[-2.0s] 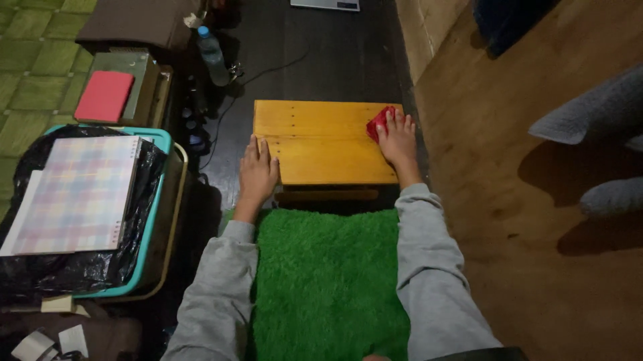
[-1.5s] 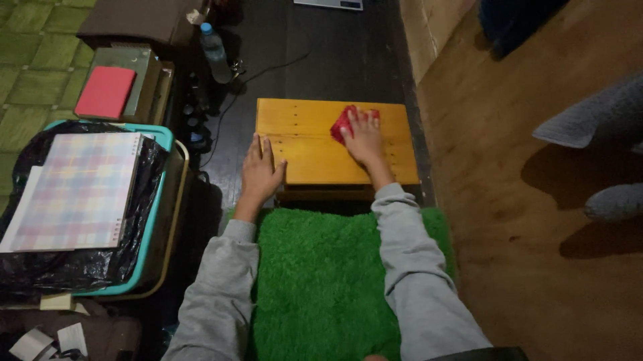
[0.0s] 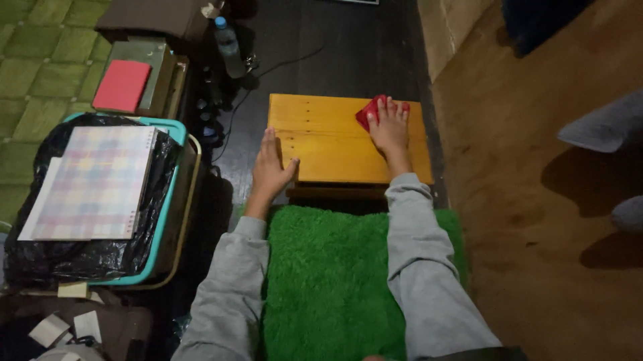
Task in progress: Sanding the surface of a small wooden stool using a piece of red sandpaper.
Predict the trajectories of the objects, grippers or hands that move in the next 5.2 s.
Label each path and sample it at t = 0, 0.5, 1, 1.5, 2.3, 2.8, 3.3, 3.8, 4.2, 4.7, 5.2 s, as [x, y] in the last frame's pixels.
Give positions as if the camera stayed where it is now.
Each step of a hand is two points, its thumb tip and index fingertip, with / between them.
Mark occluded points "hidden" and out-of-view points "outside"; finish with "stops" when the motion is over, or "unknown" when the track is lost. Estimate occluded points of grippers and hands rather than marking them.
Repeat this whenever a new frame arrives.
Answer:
red sandpaper: [375, 114] [289, 117] [325, 109] [386, 112] [323, 115] [296, 112] [380, 112] [370, 109] [300, 116] [319, 148] [356, 144]
left hand: [296, 159]/[269, 127] [296, 161]/[277, 131] [304, 159]/[294, 137] [306, 158]/[294, 134] [307, 160]/[295, 137] [309, 161]/[290, 135] [307, 160]/[289, 135] [308, 159]/[290, 134] [298, 155]/[278, 127] [300, 152]/[283, 132] [303, 156]/[284, 133]
right hand: [369, 114]/[382, 98] [285, 125]/[292, 104] [320, 112]/[329, 92] [380, 114]/[392, 99] [318, 120]/[325, 100] [292, 118]/[297, 98] [374, 114]/[385, 98] [365, 108]/[377, 94] [296, 123]/[303, 102] [314, 157]/[319, 133] [351, 149]/[364, 130]

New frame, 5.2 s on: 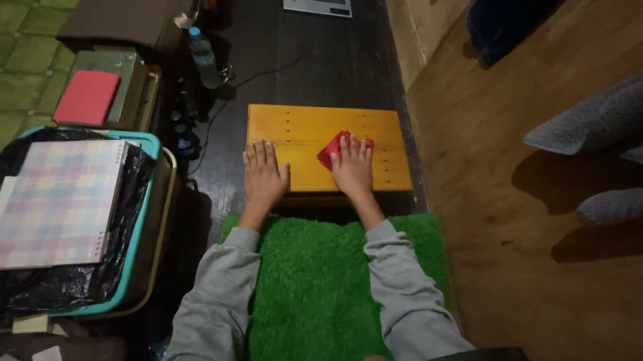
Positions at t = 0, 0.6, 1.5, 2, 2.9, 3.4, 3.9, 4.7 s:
red sandpaper: [338, 150] [346, 155] [367, 160] [356, 152] [358, 142] [364, 137] [365, 142] [366, 146]
right hand: [333, 155]/[345, 136] [342, 160]/[352, 140] [363, 165]/[374, 145] [353, 159]/[361, 138] [354, 146]/[362, 127] [359, 139]/[369, 122] [361, 146]/[370, 127] [362, 152]/[369, 131]

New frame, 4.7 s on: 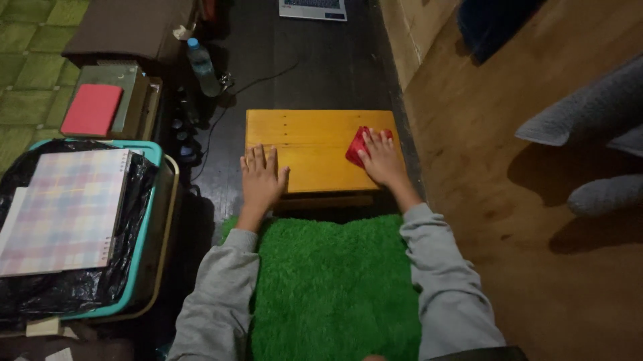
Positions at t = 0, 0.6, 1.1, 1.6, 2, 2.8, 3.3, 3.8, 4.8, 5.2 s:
red sandpaper: [363, 146] [362, 165] [360, 148] [373, 162] [356, 149] [360, 144] [354, 165] [361, 140] [366, 160] [368, 136]
left hand: [286, 166]/[271, 147] [287, 167]/[272, 146] [286, 168]/[271, 148] [287, 168]/[272, 148] [287, 169]/[272, 149] [286, 169]/[271, 149] [287, 169]/[271, 149] [287, 169]/[272, 149] [287, 161]/[271, 141] [284, 148]/[269, 130]
right hand: [360, 152]/[366, 132] [358, 172]/[361, 150] [356, 153]/[362, 134] [370, 169]/[371, 149] [354, 154]/[358, 135] [357, 149]/[363, 130] [350, 172]/[353, 151] [358, 144]/[366, 126] [365, 165]/[369, 146] [366, 138]/[374, 121]

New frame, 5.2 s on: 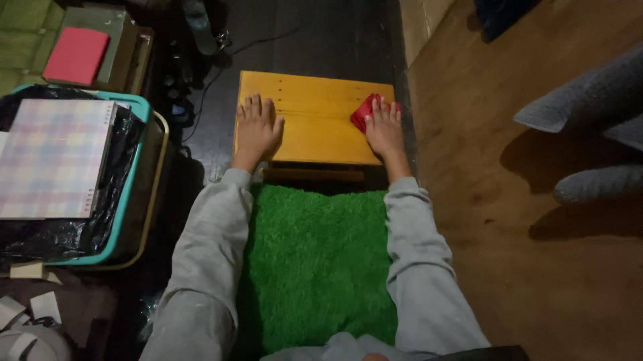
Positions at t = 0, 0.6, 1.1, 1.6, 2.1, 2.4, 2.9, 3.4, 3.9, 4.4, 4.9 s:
red sandpaper: [369, 113] [339, 137] [372, 125] [342, 98] [340, 133] [356, 121] [342, 129] [373, 106] [318, 110] [348, 109] [315, 135]
right hand: [367, 116]/[376, 98] [336, 145]/[338, 123] [371, 130]/[377, 110] [338, 101]/[346, 82] [337, 141]/[341, 119] [354, 125]/[360, 106] [339, 136]/[342, 114] [371, 108]/[381, 92] [314, 117]/[320, 95] [345, 113]/[353, 94] [310, 144]/[311, 119]

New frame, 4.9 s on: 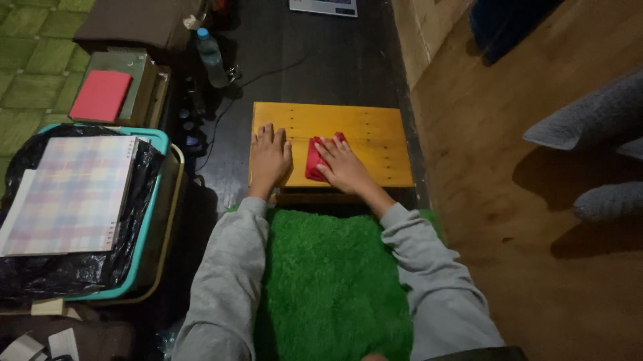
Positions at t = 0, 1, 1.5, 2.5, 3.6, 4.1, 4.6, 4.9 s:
red sandpaper: [321, 157] [309, 151] [300, 132] [279, 160] [280, 153] [278, 170] [262, 158] [262, 138]
left hand: [289, 143]/[281, 129] [282, 140]/[281, 129] [275, 139]/[275, 125] [257, 146]/[252, 135] [245, 139]/[249, 135] [244, 139]/[247, 135] [233, 138]/[248, 138] [241, 136]/[245, 134]
right hand: [317, 167]/[317, 142] [306, 160]/[306, 136] [297, 138]/[302, 116] [278, 171]/[274, 146] [278, 165]/[278, 139] [275, 184]/[271, 158] [258, 170]/[257, 145] [256, 145]/[260, 120]

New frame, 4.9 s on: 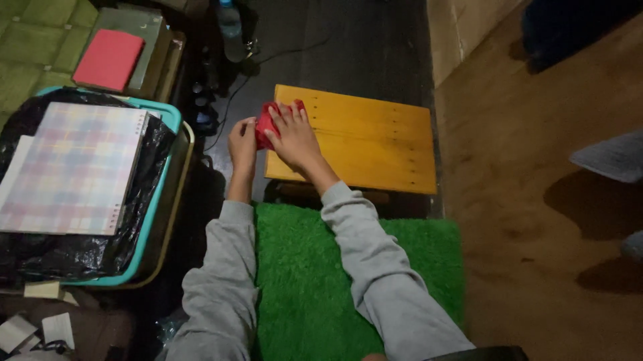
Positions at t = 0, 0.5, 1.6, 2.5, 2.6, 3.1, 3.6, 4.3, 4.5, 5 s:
red sandpaper: [273, 124] [283, 100] [405, 130] [393, 165] [393, 159] [392, 162] [354, 145] [346, 153] [356, 155] [339, 152]
left hand: [251, 120]/[255, 118] [282, 130]/[270, 109] [307, 147]/[296, 121] [305, 146]/[295, 122] [306, 146]/[295, 122] [307, 147]/[297, 122] [305, 147]/[295, 124] [305, 147]/[296, 126] [304, 144]/[298, 128] [305, 146]/[299, 132]
right hand: [266, 131]/[273, 106] [275, 107]/[285, 85] [401, 131]/[415, 116] [388, 170]/[399, 150] [388, 162]/[401, 143] [387, 170]/[396, 148] [349, 152]/[359, 129] [342, 161]/[348, 138] [352, 163]/[359, 139] [335, 161]/[343, 137]

